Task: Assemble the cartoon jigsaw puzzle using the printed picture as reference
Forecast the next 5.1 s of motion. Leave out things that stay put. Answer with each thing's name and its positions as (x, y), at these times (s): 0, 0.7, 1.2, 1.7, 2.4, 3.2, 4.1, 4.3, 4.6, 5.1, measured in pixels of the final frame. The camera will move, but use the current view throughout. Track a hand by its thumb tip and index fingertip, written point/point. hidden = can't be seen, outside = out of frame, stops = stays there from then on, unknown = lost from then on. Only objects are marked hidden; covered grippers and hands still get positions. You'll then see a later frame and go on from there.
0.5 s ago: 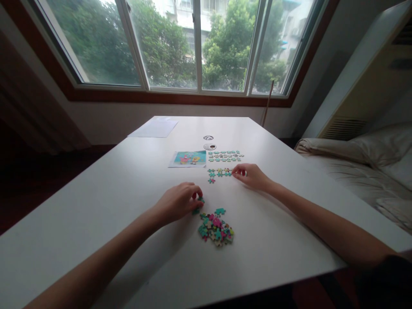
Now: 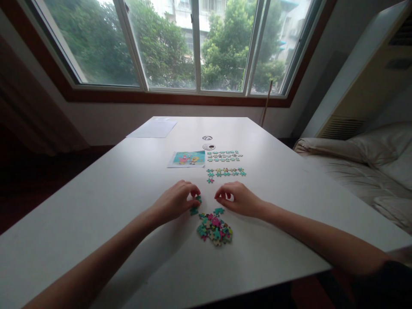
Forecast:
teal puzzle piece: (198, 199) (212, 193) (226, 174) (246, 168) (249, 174) stops
teal puzzle piece: (194, 211) (194, 211) (194, 211) (194, 211) (194, 211) (196, 212) (212, 203) (212, 201) (218, 185) (229, 161)
left hand: (197, 203)/(199, 198) (210, 196)/(207, 196) (200, 191)/(198, 192) (192, 198)/(195, 200) (191, 205)/(196, 204) (193, 215)/(195, 212) (210, 206)/(205, 205) (211, 204)/(207, 206) (208, 199)/(205, 198) (204, 203)/(211, 204)
right hand: (220, 200)/(217, 201) (217, 196)/(219, 197) (230, 176)/(231, 179) (250, 168)/(251, 170) (253, 175)/(252, 175) (245, 174)/(244, 175) (217, 207)/(217, 205) (217, 206)/(218, 206) (223, 188)/(224, 190) (232, 164)/(232, 166)

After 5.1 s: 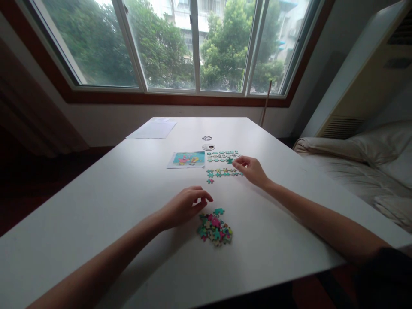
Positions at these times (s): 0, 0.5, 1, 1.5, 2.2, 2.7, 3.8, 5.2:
teal puzzle piece: (230, 160) (242, 151) stops
teal puzzle piece: (219, 212) (207, 199) (206, 197) (202, 190) (215, 187) (226, 168) (245, 150) (245, 152)
bright pink puzzle piece: (215, 221) (215, 221) (215, 221) (215, 221) (215, 221) (215, 221) (215, 221) (218, 204)
left hand: (206, 202)/(213, 204) (203, 198)/(204, 200) (205, 198)/(208, 198) (200, 193)/(204, 189) (212, 190)/(210, 191) (199, 195)/(202, 198) (198, 193)/(201, 196) (215, 207)/(214, 211)
right hand: (233, 163)/(233, 166) (243, 152)/(245, 154) (243, 151)/(243, 151) (233, 152)/(231, 151) (220, 187)/(220, 188) (231, 167)/(230, 170) (246, 150)/(246, 149) (219, 205)/(219, 204)

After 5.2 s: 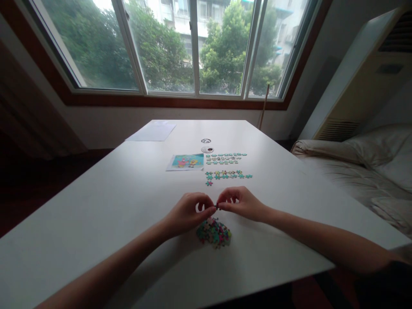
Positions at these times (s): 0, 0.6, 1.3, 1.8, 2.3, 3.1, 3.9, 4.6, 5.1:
bright pink puzzle piece: (217, 207) (217, 199) (223, 188) (216, 184) stops
pink and teal puzzle piece: hidden hidden hidden hidden hidden (219, 218) (217, 198) (229, 187) (227, 184)
left hand: (215, 209)/(213, 214) (215, 200)/(212, 204) (202, 191)/(200, 195) (201, 192)/(199, 196) (201, 192)/(199, 196) (209, 205)/(209, 209) (215, 200)/(213, 205) (209, 197)/(207, 202) (208, 197)/(207, 202)
right hand: (219, 207)/(219, 206) (221, 198)/(221, 201) (225, 188)/(226, 185) (220, 183)/(215, 184) (220, 182)/(216, 183) (224, 223)/(222, 218) (222, 198)/(223, 201) (234, 185)/(234, 187) (228, 183)/(228, 183)

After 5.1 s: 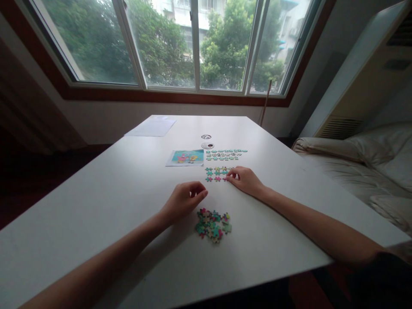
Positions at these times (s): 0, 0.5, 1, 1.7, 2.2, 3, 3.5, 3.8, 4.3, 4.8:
olive patterned puzzle piece: hidden hidden (221, 208) (217, 188) (219, 185) (241, 156) stops
teal puzzle piece: hidden hidden hidden hidden hidden hidden (208, 214) (211, 209) (214, 200) (216, 193)
left hand: (206, 192)/(205, 197) (207, 193)/(205, 198) (214, 202)/(213, 208) (217, 196)/(214, 202) (216, 194)/(214, 199) (203, 217)/(204, 213) (206, 215)/(206, 213) (211, 208)/(208, 209) (211, 202)/(209, 202) (212, 199)/(212, 195)
right hand: (227, 178)/(227, 178) (229, 215)/(223, 209) (225, 210)/(224, 208) (222, 187)/(221, 188) (221, 191)/(221, 194) (245, 159)/(246, 161) (246, 156)/(246, 156) (245, 154)/(246, 155) (246, 150)/(247, 152) (220, 199)/(221, 200)

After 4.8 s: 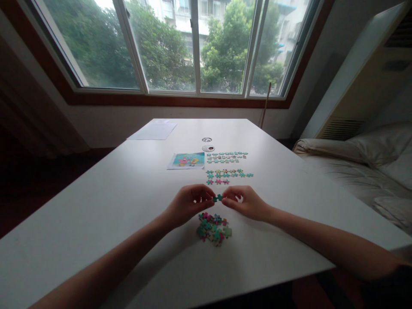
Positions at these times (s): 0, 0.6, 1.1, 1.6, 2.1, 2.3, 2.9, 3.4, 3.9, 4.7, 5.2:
teal puzzle piece: (218, 197) (231, 179) (229, 183) (256, 174) stops
blue-green patterned puzzle piece: hidden hidden hidden hidden hidden hidden (218, 218) (221, 205) (220, 202) (235, 175) (238, 183)
left hand: (214, 203)/(214, 199) (205, 198)/(207, 198) (204, 200)/(206, 201) (201, 201)/(202, 202) (203, 201)/(205, 203) (204, 202)/(206, 203) (206, 201)/(207, 203) (213, 210)/(217, 210) (216, 205)/(216, 209) (206, 203)/(206, 207) (205, 205)/(206, 208)
right hand: (222, 202)/(223, 203) (235, 181)/(236, 185) (235, 183)/(236, 186) (260, 173)/(262, 178) (259, 177)/(258, 177) (259, 177)/(259, 176) (219, 225)/(216, 218) (223, 204)/(226, 205) (224, 202)/(224, 203) (240, 176)/(240, 179) (242, 181)/(241, 180)

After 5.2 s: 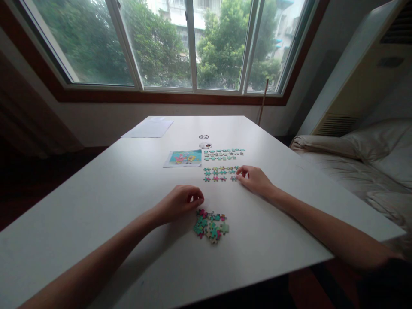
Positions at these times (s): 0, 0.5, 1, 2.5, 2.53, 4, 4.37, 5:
magenta patterned puzzle piece: (202, 212) (205, 213) (207, 208) (243, 175) (244, 176) (238, 176) (238, 176) hidden
dark multicolored puzzle piece: hidden hidden hidden (201, 214) (201, 214) (212, 199) (216, 200) (229, 175)
left hand: (201, 201)/(202, 204) (203, 211)/(207, 210) (205, 208)/(203, 209) (196, 210)/(202, 210) (197, 210)/(201, 212) (206, 200)/(204, 202) (212, 199)/(210, 201) (199, 196)/(201, 199)
right hand: (238, 176)/(237, 176) (234, 178)/(231, 177) (227, 189)/(225, 190) (247, 175)/(252, 179) (247, 176)/(252, 180) (224, 196)/(223, 197) (221, 198)/(222, 200) (232, 177)/(233, 179)

